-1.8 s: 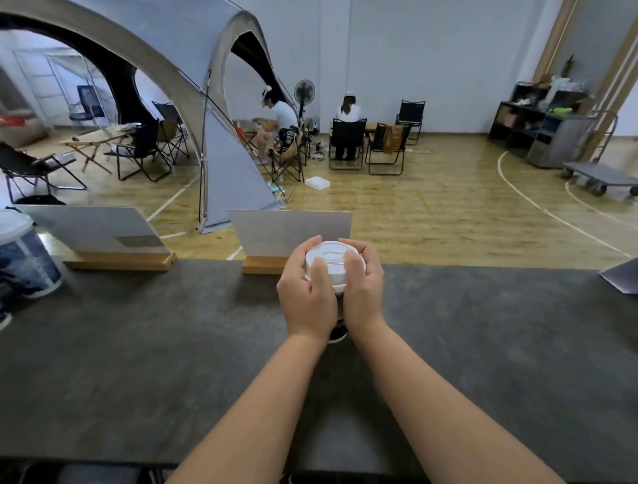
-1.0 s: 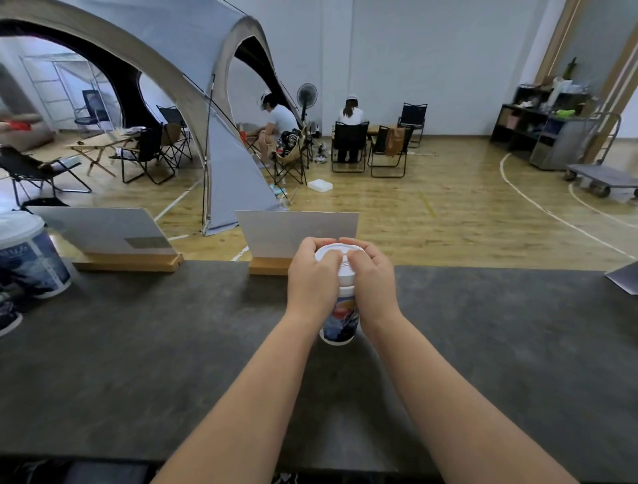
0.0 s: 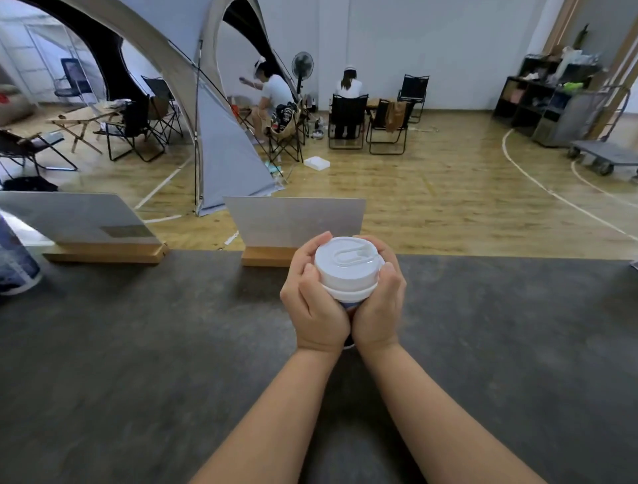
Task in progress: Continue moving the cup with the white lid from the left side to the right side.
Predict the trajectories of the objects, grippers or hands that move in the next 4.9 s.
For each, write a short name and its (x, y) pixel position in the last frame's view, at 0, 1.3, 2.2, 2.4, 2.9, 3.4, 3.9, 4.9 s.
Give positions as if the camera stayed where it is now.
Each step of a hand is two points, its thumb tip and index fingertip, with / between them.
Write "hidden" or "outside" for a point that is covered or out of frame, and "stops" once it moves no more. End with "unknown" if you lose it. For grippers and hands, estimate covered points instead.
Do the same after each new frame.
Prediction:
printed paper cup with white lid: (347, 281) (349, 280) (409, 270) (494, 270) outside outside outside outside
left hand: (305, 267)/(327, 242) (328, 279)/(321, 252) (448, 294)/(405, 247) (560, 312)/(502, 256) outside outside outside outside
right hand: (380, 262)/(353, 245) (375, 263)/(355, 253) (452, 281)/(439, 260) (545, 290)/(538, 267) outside outside outside (119, 296)/(79, 308)

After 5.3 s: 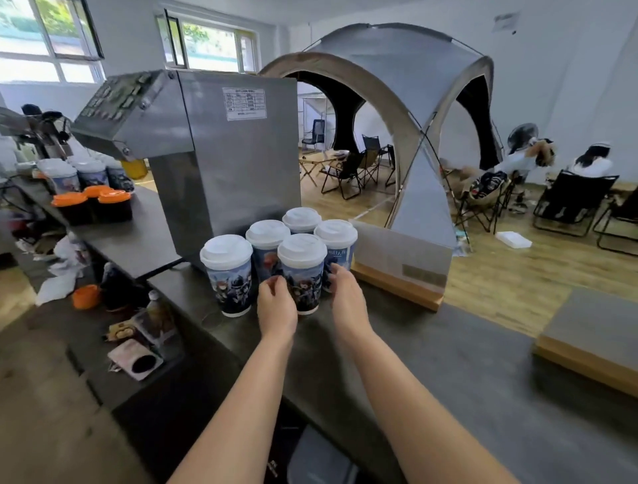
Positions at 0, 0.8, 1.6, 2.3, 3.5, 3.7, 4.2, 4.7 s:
printed paper cup with white lid: (302, 273) (427, 311) outside outside outside outside outside outside
left hand: (279, 278)/(281, 276) (388, 286)/(403, 289) outside outside outside outside outside outside
right hand: (338, 268)/(326, 262) (454, 292)/(426, 287) outside outside outside outside outside outside

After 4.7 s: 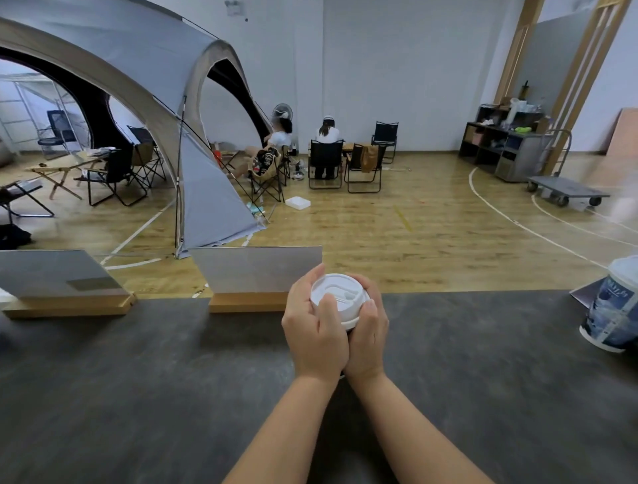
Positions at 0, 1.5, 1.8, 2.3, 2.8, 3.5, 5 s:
printed paper cup with white lid: (339, 312) (583, 372) outside outside outside outside hidden
printed paper cup with white lid: outside outside outside outside outside outside (78, 329)
left hand: (325, 294)/(323, 266) (524, 362)/(500, 326) outside/(617, 327) outside outside (244, 348)/(269, 332) outside/(32, 314)
right hand: (364, 294)/(343, 278) (577, 347)/(563, 329) outside outside outside (449, 370)/(429, 353) (79, 323)/(47, 310)

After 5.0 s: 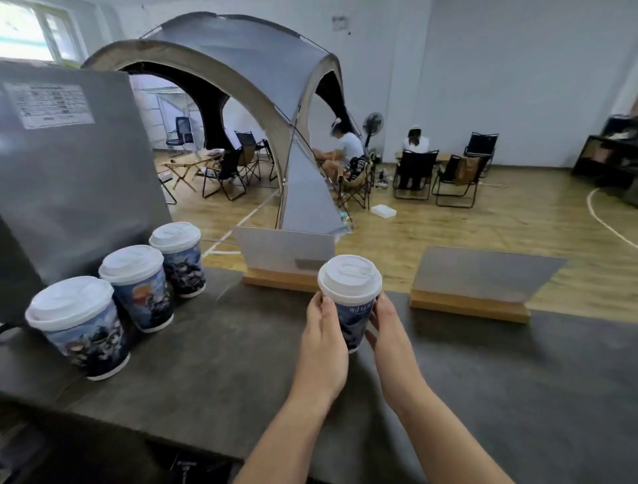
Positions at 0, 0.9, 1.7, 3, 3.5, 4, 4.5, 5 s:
printed paper cup with white lid: (350, 301) (563, 346) (572, 328) (564, 336) (568, 340) (566, 341) (566, 342) (557, 337)
left hand: (323, 296)/(327, 283) (470, 309)/(462, 306) (500, 303)/(505, 281) (497, 298)/(513, 286) (480, 292)/(507, 286) (486, 294)/(504, 283) (489, 292)/(502, 283) (478, 302)/(491, 284)
right hand: (375, 296)/(354, 282) (573, 325)/(554, 306) (541, 304)/(521, 292) (536, 299)/(513, 290) (536, 304)/(516, 289) (544, 302)/(515, 289) (549, 306)/(518, 291) (547, 308)/(516, 292)

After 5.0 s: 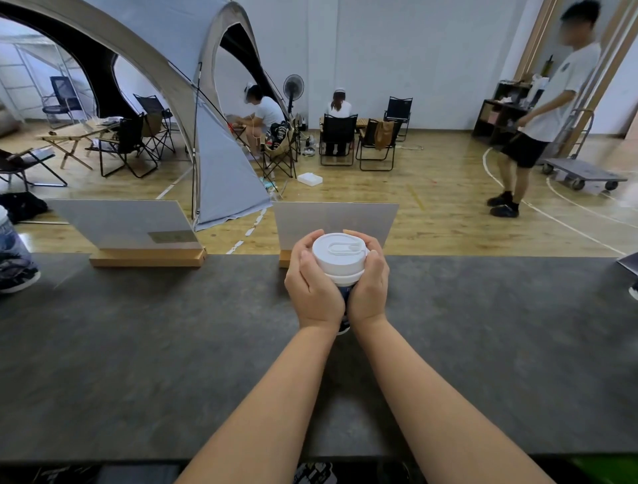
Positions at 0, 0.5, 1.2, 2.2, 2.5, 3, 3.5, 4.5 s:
printed paper cup with white lid: (340, 274) (336, 276) (417, 282) outside outside outside outside hidden
left hand: (302, 252)/(320, 234) (304, 254)/(323, 241) (383, 282)/(396, 274) outside outside outside (566, 300)/(591, 297) outside
right hand: (366, 250)/(344, 238) (367, 249)/(345, 237) (445, 270)/(421, 268) outside outside outside outside outside

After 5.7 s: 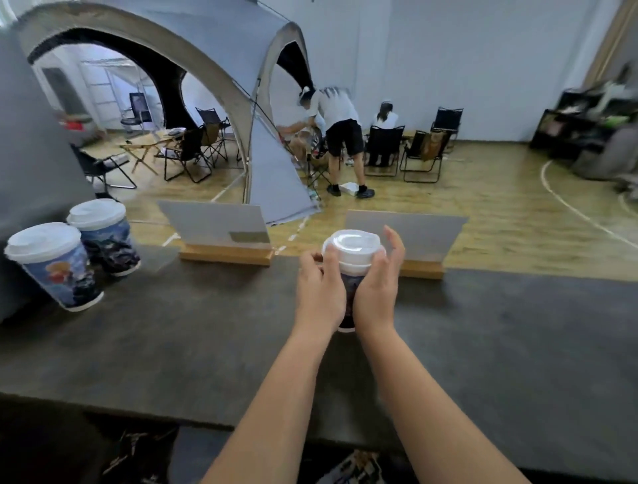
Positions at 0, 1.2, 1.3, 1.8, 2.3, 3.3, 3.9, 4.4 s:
printed paper cup with white lid: (350, 274) (395, 280) (395, 280) (399, 286) (398, 281) (392, 278) (391, 277) (403, 277)
left hand: (330, 241)/(332, 252) (367, 260)/(379, 246) (366, 260)/(377, 245) (385, 254)/(391, 242) (377, 256)/(389, 243) (370, 247)/(381, 237) (366, 249)/(380, 240) (379, 238)/(386, 236)
right hand: (382, 248)/(382, 227) (421, 262)/(409, 257) (420, 261)/(408, 257) (405, 255)/(398, 247) (410, 255)/(401, 250) (414, 254)/(392, 243) (410, 256)/(394, 244) (418, 254)/(405, 243)

